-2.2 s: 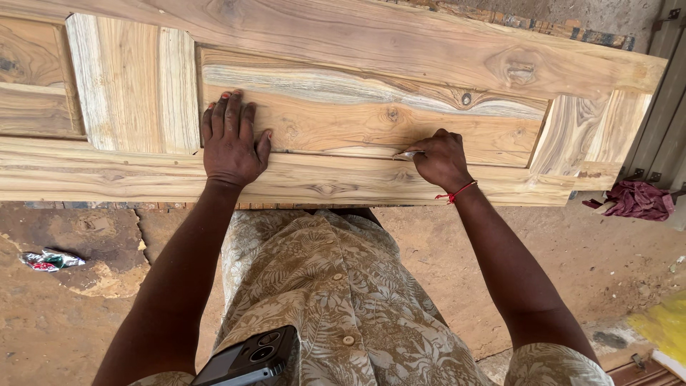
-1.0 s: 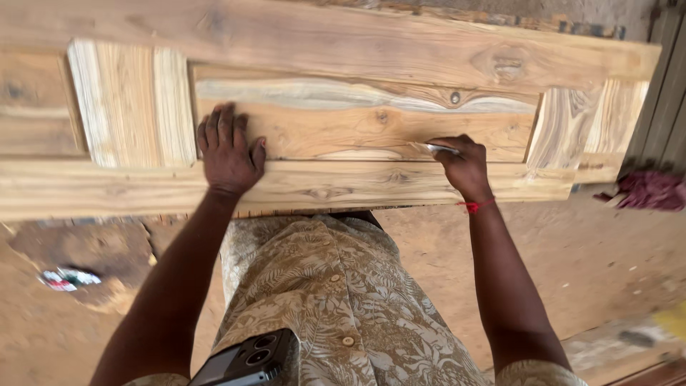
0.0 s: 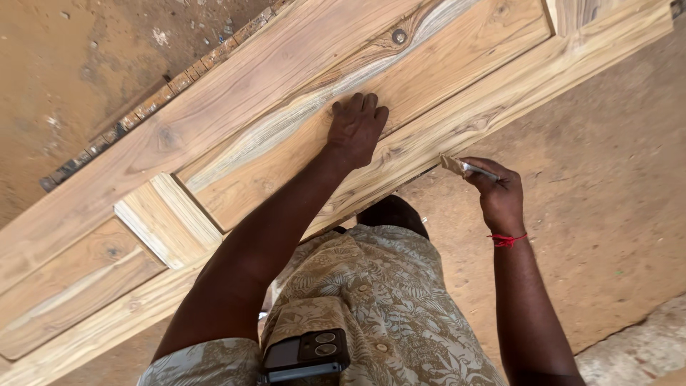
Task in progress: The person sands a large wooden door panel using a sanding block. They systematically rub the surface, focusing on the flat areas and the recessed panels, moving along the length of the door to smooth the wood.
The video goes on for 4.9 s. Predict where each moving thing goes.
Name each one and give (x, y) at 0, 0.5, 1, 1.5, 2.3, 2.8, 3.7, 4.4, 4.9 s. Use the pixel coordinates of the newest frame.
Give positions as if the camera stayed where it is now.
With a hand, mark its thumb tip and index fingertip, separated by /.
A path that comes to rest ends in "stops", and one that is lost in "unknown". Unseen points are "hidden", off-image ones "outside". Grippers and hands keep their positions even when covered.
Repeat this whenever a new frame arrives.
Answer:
small flat metal scraper with tan putty: (464, 167) (463, 161) (460, 154) (458, 155) (447, 154) (423, 163) (454, 153) (444, 174) (455, 96)
left hand: (365, 142)/(375, 119) (372, 143)/(373, 116) (375, 138)/(373, 113) (359, 140)/(373, 105) (360, 134)/(353, 119) (341, 188)/(331, 174) (342, 181)/(332, 164) (349, 179)/(340, 161) (331, 161)/(309, 142)
right hand: (470, 175)/(463, 162) (463, 165)/(459, 154) (459, 159)/(457, 147) (458, 160)/(456, 149) (447, 161)/(442, 144) (437, 181)/(423, 159) (471, 158)/(455, 144) (455, 184)/(440, 176) (458, 92)/(452, 86)

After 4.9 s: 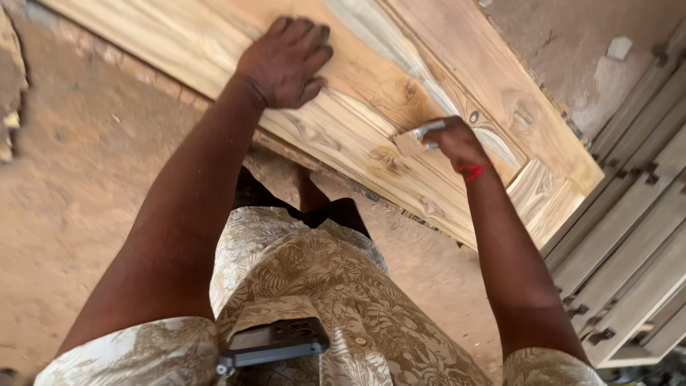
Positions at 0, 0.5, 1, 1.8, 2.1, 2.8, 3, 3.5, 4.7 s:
small flat metal scraper with tan putty: (418, 136) (424, 121) (446, 153) (447, 198) (448, 199) (450, 194) (454, 186) (444, 125) (439, 129)
left hand: (325, 81)/(325, 45) (324, 67)/(318, 27) (382, 139)/(376, 97) (355, 121)/(361, 97) (362, 129)/(366, 99) (377, 140)/(377, 100) (404, 125)/(387, 99) (329, 102)/(315, 76) (330, 105)/(315, 81)
right hand: (425, 135)/(420, 129) (427, 129)/(423, 118) (447, 159)/(443, 148) (446, 203)/(446, 192) (448, 204)/(446, 193) (449, 199)/(448, 188) (452, 190)/(452, 179) (442, 144)/(451, 121) (440, 147)/(439, 128)

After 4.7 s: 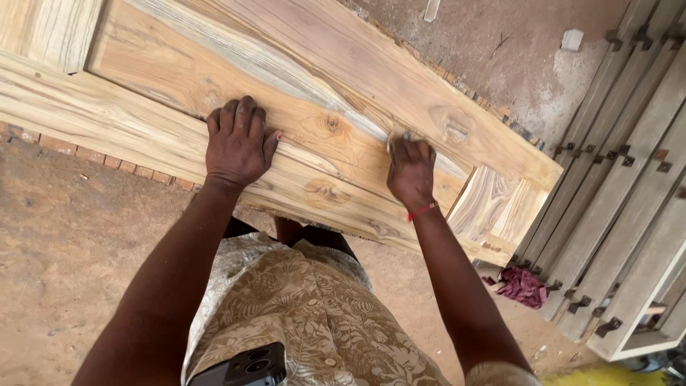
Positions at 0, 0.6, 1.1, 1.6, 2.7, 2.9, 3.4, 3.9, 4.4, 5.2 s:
small flat metal scraper with tan putty: (396, 140) (418, 161) (413, 126) (441, 142) (413, 136) (422, 155) (430, 140) (416, 113) (460, 146) (471, 144)
right hand: (399, 157)/(395, 139) (439, 160)/(419, 150) (420, 129)/(410, 117) (443, 150)/(439, 132) (418, 153)/(411, 133) (437, 160)/(424, 147) (442, 145)/(433, 136) (424, 115)/(414, 111) (452, 151)/(453, 135) (467, 153)/(476, 140)

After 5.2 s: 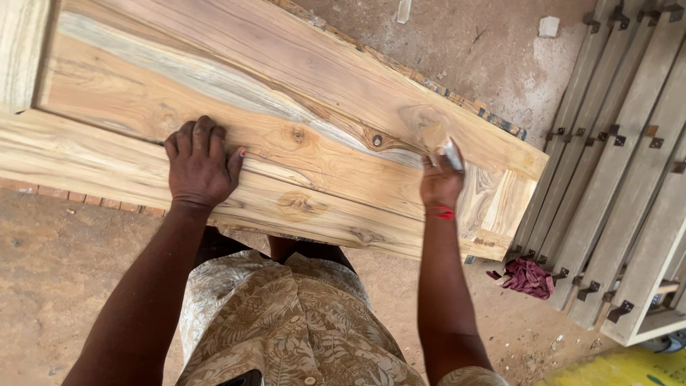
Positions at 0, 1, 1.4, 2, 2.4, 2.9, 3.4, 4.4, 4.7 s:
small flat metal scraper with tan putty: (445, 146) (417, 154) (426, 152) (399, 132) (443, 137) (447, 129) (451, 139) (422, 126) (451, 139)
right hand: (442, 154)/(450, 141) (411, 155)/(417, 144) (420, 155)/(426, 142) (417, 139)/(398, 131) (446, 144)/(443, 131) (449, 149)/(450, 122) (455, 149)/(452, 135) (420, 147)/(417, 132) (457, 144)/(452, 134)

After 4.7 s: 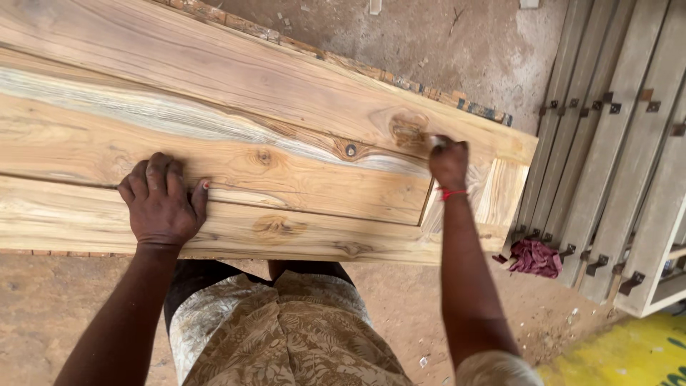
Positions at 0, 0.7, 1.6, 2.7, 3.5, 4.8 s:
small flat metal scraper with tan putty: (434, 140) (417, 132) (425, 128) (378, 143) (401, 121) (417, 113)
right hand: (440, 145)/(435, 135) (425, 146)/(419, 129) (426, 135)/(430, 125) (386, 156)/(377, 138) (412, 127)/(398, 113) (421, 116)/(423, 108)

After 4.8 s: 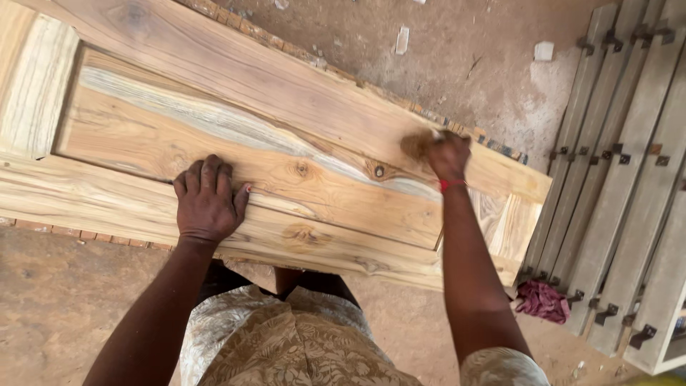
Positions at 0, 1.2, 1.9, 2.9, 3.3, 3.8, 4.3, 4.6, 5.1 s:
small flat metal scraper with tan putty: (433, 137) (381, 140) (443, 258) (439, 352) (426, 344) (398, 242) (366, 251) (395, 241) (395, 236)
left hand: (246, 186)/(224, 166) (245, 177)/(222, 161) (235, 158)/(212, 141) (204, 130)/(177, 117) (229, 203)/(213, 189) (293, 225)/(282, 210) (311, 224)/(298, 202) stops
right hand: (437, 140)/(438, 132) (379, 153)/(379, 150) (442, 262)/(442, 250) (438, 357)/(440, 346) (426, 348)/(427, 335) (402, 257)/(404, 232) (361, 275)/(365, 252) (396, 246)/(392, 232) (389, 249)/(400, 228)

